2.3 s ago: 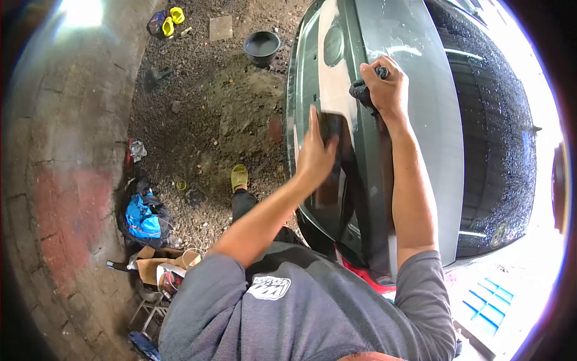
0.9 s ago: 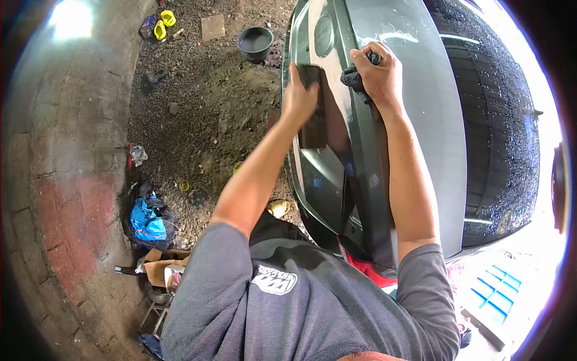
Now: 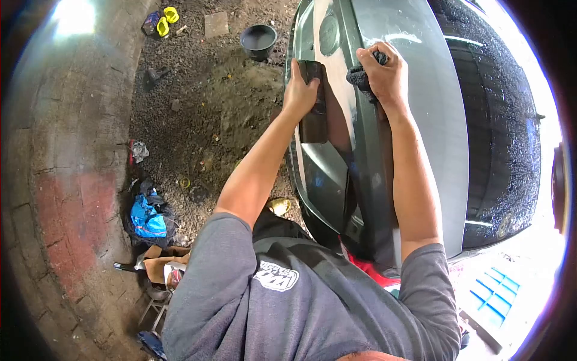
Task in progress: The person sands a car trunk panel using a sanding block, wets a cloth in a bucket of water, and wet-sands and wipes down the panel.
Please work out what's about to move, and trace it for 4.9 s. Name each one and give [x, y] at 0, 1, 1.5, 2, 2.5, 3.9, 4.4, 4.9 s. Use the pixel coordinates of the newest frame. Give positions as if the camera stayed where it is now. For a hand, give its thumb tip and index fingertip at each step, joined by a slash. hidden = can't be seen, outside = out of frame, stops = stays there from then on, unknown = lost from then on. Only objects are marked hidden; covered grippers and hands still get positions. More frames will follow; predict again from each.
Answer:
dark rectangular sanding block: [314, 101] [335, 145] [338, 158] [334, 158] [329, 132] [320, 105] [322, 101] [319, 96]
dark grey cloth: [362, 74] [362, 75] [363, 73] [366, 78] [366, 67] [365, 63] [366, 68] [363, 65]
left hand: [316, 78]/[289, 56] [337, 127]/[306, 95] [340, 132]/[310, 100] [335, 134]/[305, 104] [332, 113]/[302, 85] [320, 83]/[292, 63] [326, 77]/[296, 54] [324, 78]/[300, 55]
right hand: [361, 53]/[369, 57] [361, 51]/[367, 55] [362, 49]/[369, 50] [358, 84]/[367, 67] [358, 68]/[366, 60] stops

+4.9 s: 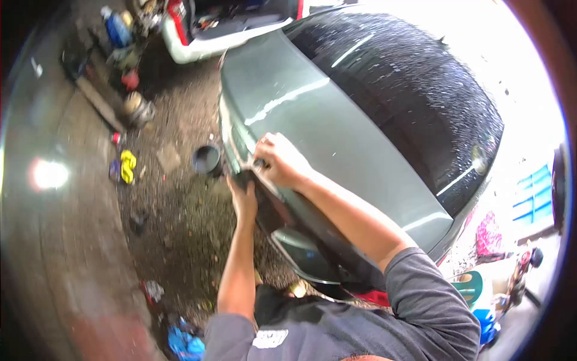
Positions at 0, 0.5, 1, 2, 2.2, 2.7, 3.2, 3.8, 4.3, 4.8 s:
dark rectangular sanding block: [256, 197] [262, 203] [273, 218] [276, 228] [256, 198] [266, 207] [279, 223] [271, 216] [260, 205] [260, 207]
left hand: [251, 182]/[228, 174] [261, 191]/[234, 180] [270, 207]/[242, 195] [271, 214]/[241, 203] [248, 183]/[222, 177] [260, 191]/[231, 185] [273, 206]/[240, 199] [264, 200]/[235, 192] [252, 188]/[226, 183] [253, 192]/[226, 184]

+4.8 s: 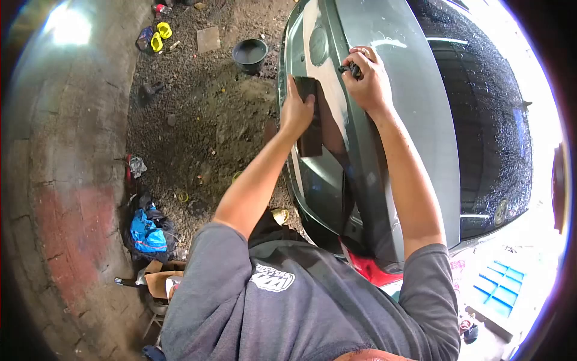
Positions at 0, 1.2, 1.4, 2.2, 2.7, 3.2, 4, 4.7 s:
dark rectangular sanding block: [310, 116] [161, 201] [155, 202] [144, 135] [187, 80] [204, 86] [184, 44] [227, 56]
dark grey cloth: [352, 69] [298, 78] [301, 125] [248, 101] [234, 56] [245, 61] [219, 42] outside
left hand: [311, 98]/[285, 76] [157, 185]/[148, 178] [150, 185]/[141, 178] [141, 122]/[135, 121] [186, 73]/[187, 76] [200, 84]/[206, 87] [186, 44]/[186, 43] [232, 41]/[235, 41]
right hand: [347, 72]/[347, 63] [304, 77]/[297, 73] [306, 121]/[302, 118] [245, 103]/[248, 100] [232, 56]/[238, 52] [243, 61]/[248, 59] [216, 39]/[219, 43] outside

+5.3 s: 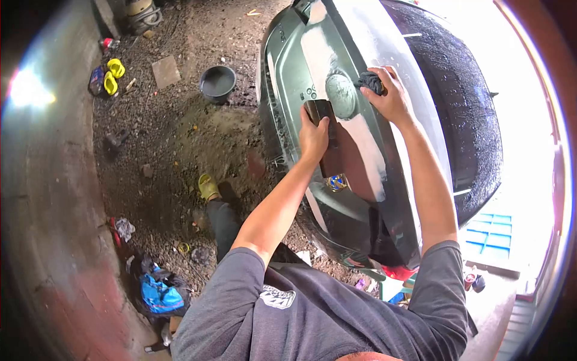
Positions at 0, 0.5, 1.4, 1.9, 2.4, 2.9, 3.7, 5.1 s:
dark rectangular sanding block: [328, 135] [322, 107] [327, 122] [337, 149] [334, 144] [322, 114] [343, 153] [319, 105]
left hand: [325, 119]/[301, 105] [320, 90]/[295, 81] [324, 103]/[298, 90] [333, 124]/[306, 112] [331, 128]/[306, 114] [321, 96]/[296, 85] [339, 135]/[311, 124] [318, 88]/[298, 80]
right hand: [364, 90]/[370, 70] [362, 81]/[367, 68] [363, 78]/[368, 68] [363, 78]/[368, 68] stops

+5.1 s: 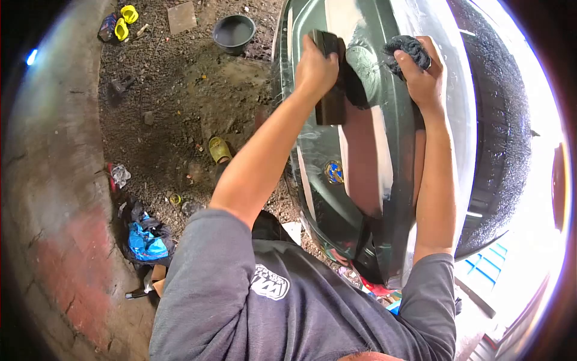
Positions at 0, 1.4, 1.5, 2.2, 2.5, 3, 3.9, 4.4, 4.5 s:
dark rectangular sanding block: [330, 79] [332, 84] [329, 69] [335, 125] [330, 86] [327, 80] [170, 210] [151, 194] [158, 195]
dark grey cloth: [407, 53] [408, 53] [408, 53] [408, 52] [407, 52] [408, 52] [336, 15] [272, 136] [228, 147]
left hand: [333, 57]/[308, 42] [335, 60]/[308, 38] [334, 48]/[308, 30] [338, 98]/[308, 74] [330, 63]/[306, 46] [328, 58]/[304, 48] [162, 194]/[155, 190] [143, 178]/[159, 171] [146, 178]/[168, 167]
right hand: [397, 53]/[404, 49] [398, 50]/[406, 43] [398, 49]/[407, 42] [397, 51]/[404, 44] [397, 50]/[404, 43] [399, 49]/[405, 39] [336, 20]/[329, 5] [264, 140]/[268, 128] [220, 149]/[227, 136]

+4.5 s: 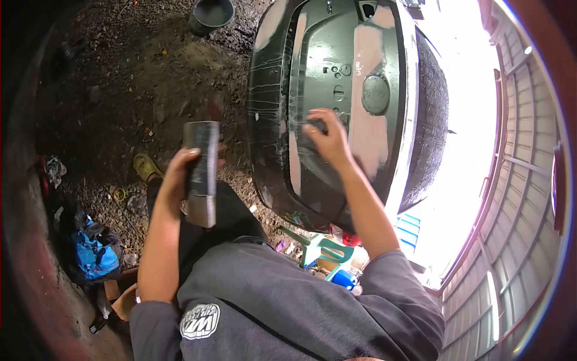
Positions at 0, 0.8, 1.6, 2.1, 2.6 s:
dark rectangular sanding block: [202, 173] [159, 219] [174, 224] [166, 215] [130, 172]
dark grey cloth: [316, 127] hidden hidden hidden [308, 137]
left hand: [194, 150]/[209, 140] [144, 214]/[147, 197] [159, 220]/[163, 194] [148, 207]/[155, 191] [112, 162]/[118, 154]
right hand: [308, 128]/[310, 118] [345, 79]/[361, 60] [346, 121]/[360, 98] [348, 147]/[359, 124] [304, 147]/[313, 130]

